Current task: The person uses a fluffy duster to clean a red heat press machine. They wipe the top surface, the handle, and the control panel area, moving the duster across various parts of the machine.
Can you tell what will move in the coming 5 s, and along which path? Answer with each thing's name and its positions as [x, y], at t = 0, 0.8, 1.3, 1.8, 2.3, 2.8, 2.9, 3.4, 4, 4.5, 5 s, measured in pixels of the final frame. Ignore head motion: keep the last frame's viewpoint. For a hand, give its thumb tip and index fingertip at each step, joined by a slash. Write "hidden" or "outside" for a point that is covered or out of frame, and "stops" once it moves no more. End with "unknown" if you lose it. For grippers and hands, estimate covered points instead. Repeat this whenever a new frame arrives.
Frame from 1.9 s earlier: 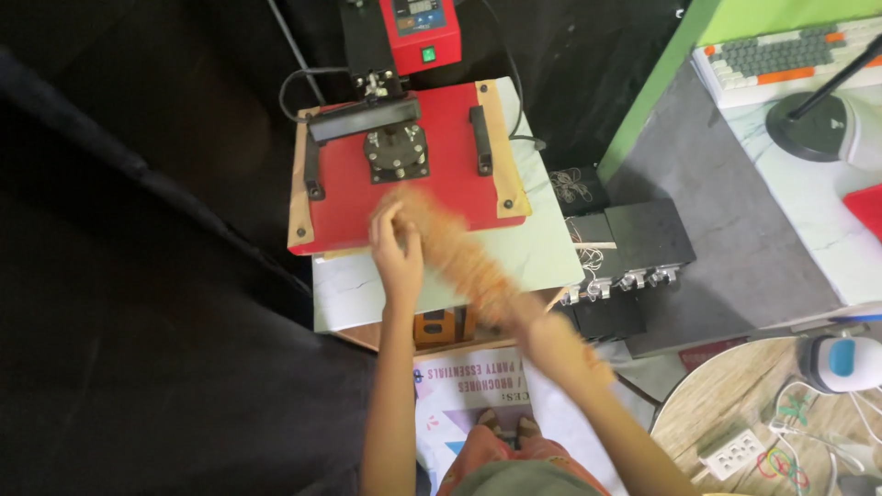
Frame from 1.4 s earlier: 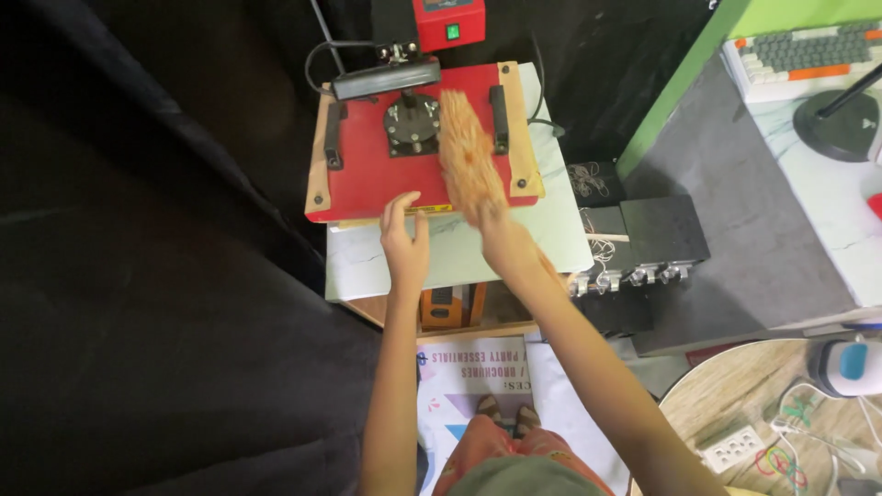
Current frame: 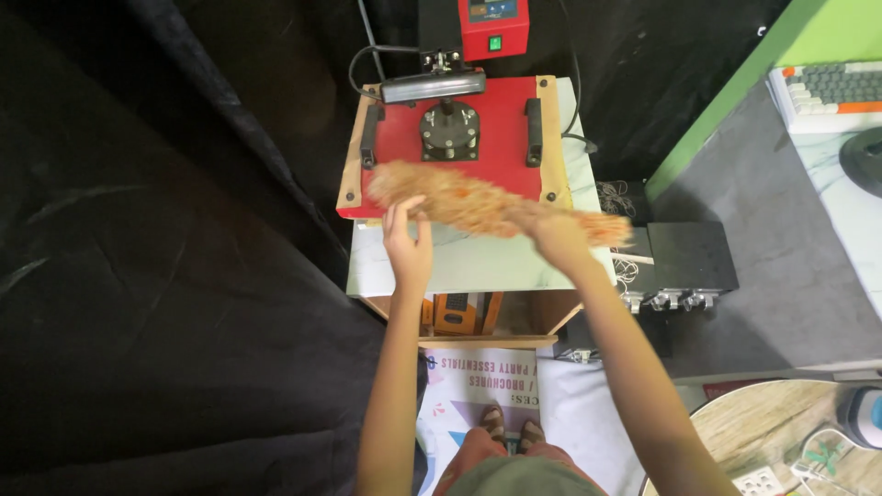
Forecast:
fluffy orange and white duster: [499, 209] [517, 181] [506, 133] [591, 111] [587, 111] [524, 113] [519, 121] [585, 51] [506, 7] [473, 45] [557, 20]
left hand: [422, 214]/[422, 199] [390, 163]/[322, 123] [394, 169]/[348, 135] [399, 175]/[368, 144] [412, 179]/[395, 165] [409, 173]/[379, 155] [412, 173]/[382, 155] [415, 175]/[384, 159] [450, 129]/[451, 126] [468, 117]/[469, 116] [469, 120]/[470, 119]
right hand: [537, 222]/[506, 211] [542, 195]/[519, 176] [551, 153]/[522, 138] [621, 130]/[600, 108] [592, 119]/[565, 113] [536, 106]/[514, 105] [528, 140]/[506, 129] [593, 62]/[573, 53] [519, 24]/[491, 15] [493, 54]/[459, 49] [567, 33]/[550, 22]

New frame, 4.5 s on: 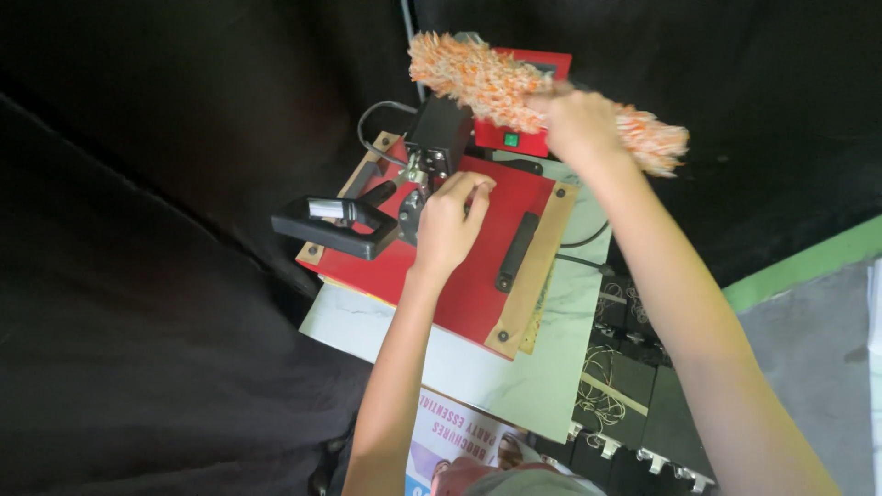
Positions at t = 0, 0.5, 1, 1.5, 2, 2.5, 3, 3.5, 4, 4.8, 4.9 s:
fluffy orange and white duster: [543, 105] [625, 123] [503, 96] [518, 107] [666, 69] [660, 75] [686, 245] [535, 264] [554, 232] [519, 235] [536, 232]
left hand: [483, 188]/[486, 185] [482, 191]/[485, 189] [481, 190]/[484, 186] [482, 201]/[485, 191] [470, 199]/[473, 188] [468, 202]/[471, 196] [438, 239]/[434, 225] [450, 247]/[398, 200] [460, 243]/[439, 222] [450, 234]/[443, 229] [453, 236]/[444, 227]
right hand: [560, 122]/[527, 103] [631, 140]/[616, 122] [497, 119]/[500, 126] [514, 133]/[514, 121] [664, 86]/[664, 69] [668, 78]/[630, 64] [684, 261]/[675, 237] [525, 283]/[507, 255] [563, 241]/[556, 216] [520, 238]/[536, 230] [517, 234]/[535, 226]

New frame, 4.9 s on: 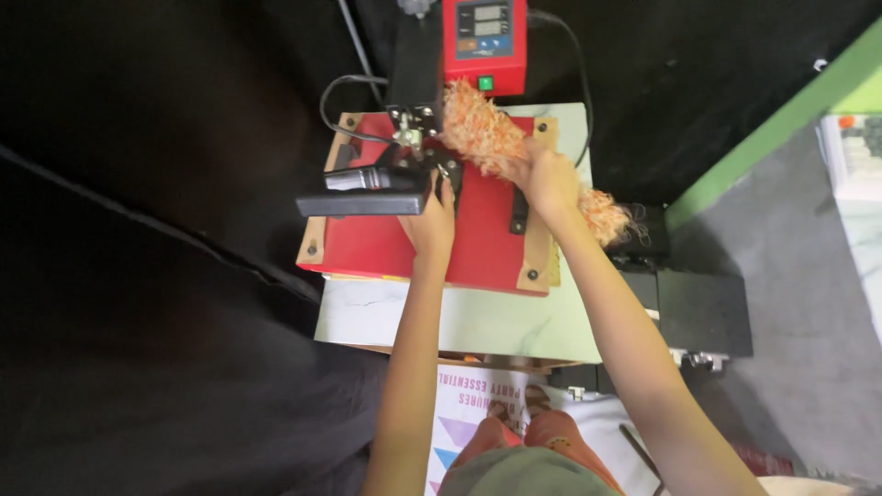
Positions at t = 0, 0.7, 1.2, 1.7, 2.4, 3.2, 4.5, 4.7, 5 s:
fluffy orange and white duster: [531, 163] [564, 172] [569, 158] [576, 149] [568, 151] [519, 163] [565, 168] [649, 191] [543, 200]
left hand: [448, 182]/[437, 175] [488, 189]/[430, 157] [484, 191]/[413, 154] [485, 190]/[416, 153] [472, 188]/[415, 155] [478, 190]/[420, 158] [481, 178]/[429, 140] [482, 179]/[429, 142] [466, 175]/[432, 139]
right hand: [512, 168]/[528, 157] [567, 180]/[552, 159] [577, 172]/[568, 158] [582, 162]/[573, 149] [562, 166]/[547, 137] [517, 172]/[504, 168] [560, 166]/[540, 148] [637, 200]/[614, 188] [533, 210]/[534, 216]

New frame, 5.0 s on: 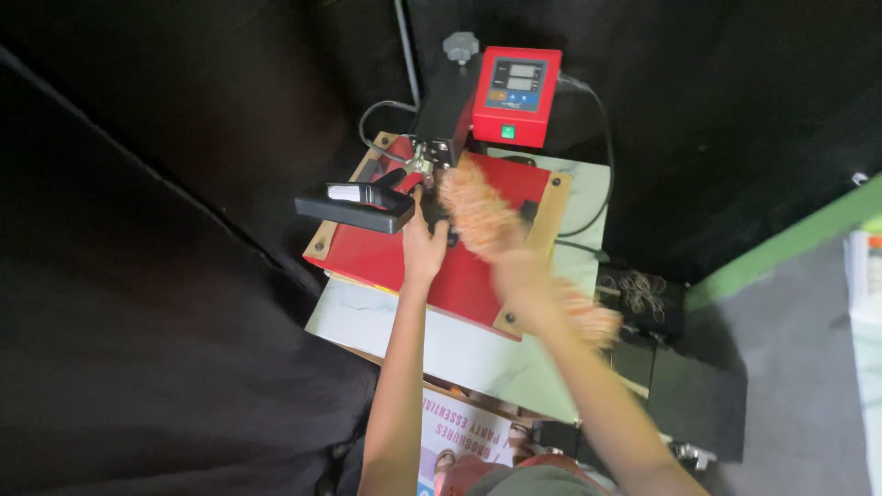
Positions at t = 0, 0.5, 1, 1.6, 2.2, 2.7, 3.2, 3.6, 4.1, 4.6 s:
fluffy orange and white duster: [518, 254] [499, 254] [555, 312] [482, 299] [502, 299] [498, 306] [481, 301] [436, 284] [428, 319] [510, 301]
left hand: [445, 222]/[418, 186] [447, 213]/[442, 192] [438, 213]/[433, 186] [430, 208]/[422, 180] [405, 224]/[405, 201] [405, 211]/[401, 191] [404, 203]/[401, 182] [403, 196]/[404, 178] [383, 217]/[368, 196] [417, 217]/[411, 189]
right hand: [507, 262]/[508, 268] [487, 251]/[491, 248] [540, 321]/[554, 312] [474, 296]/[476, 291] [488, 295]/[490, 283] [498, 323]/[494, 299] [479, 300]/[478, 284] [427, 270]/[433, 261] [422, 336]/[423, 307] [496, 301]/[504, 272]

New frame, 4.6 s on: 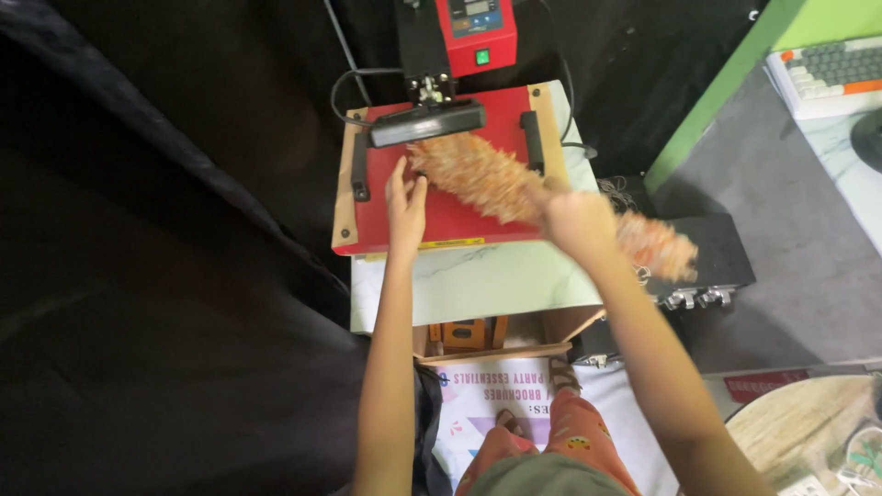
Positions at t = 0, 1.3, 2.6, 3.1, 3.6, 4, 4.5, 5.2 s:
fluffy orange and white duster: [549, 207] [528, 166] [419, 261] [427, 257] [438, 264] [437, 272] [447, 269] [445, 267]
left hand: [422, 179]/[403, 158] [380, 182]/[372, 178] [428, 216]/[416, 187] [443, 214]/[444, 192] [455, 217]/[453, 197] [458, 209]/[459, 200] [455, 207]/[455, 203] [456, 223]/[451, 213]
right hand: [535, 214]/[532, 184] [541, 173]/[528, 158] [469, 263]/[460, 217] [473, 256]/[462, 219] [474, 237]/[468, 227] [465, 241]/[458, 230] [469, 241]/[460, 232] [468, 253]/[460, 248]

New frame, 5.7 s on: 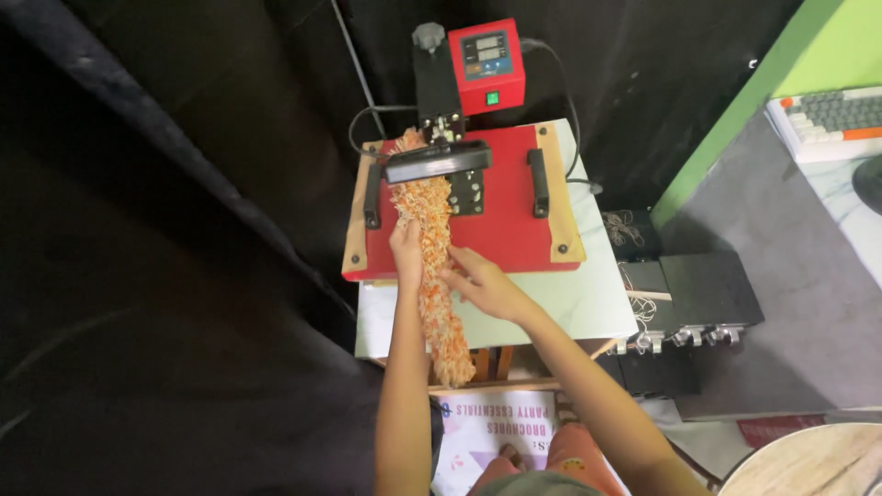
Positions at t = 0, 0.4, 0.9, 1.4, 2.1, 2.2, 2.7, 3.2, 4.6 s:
fluffy orange and white duster: [431, 259] [419, 204] [443, 263] [519, 254] [604, 211] [627, 200] [587, 223] [543, 208] [532, 205]
left hand: [413, 220]/[423, 219] [401, 180]/[415, 175] [412, 242]/[409, 228] [407, 242]/[417, 238] [407, 233]/[416, 228] [407, 231]/[413, 225] [385, 246]/[374, 237] [370, 266]/[374, 252] [400, 274]/[389, 268]
right hand: [443, 276]/[444, 247] [449, 266]/[447, 208] [445, 278]/[449, 231] [552, 273]/[528, 248] [607, 227]/[576, 202] [623, 213]/[616, 203] [610, 226]/[576, 211] [571, 208]/[538, 202] [548, 210]/[514, 204]

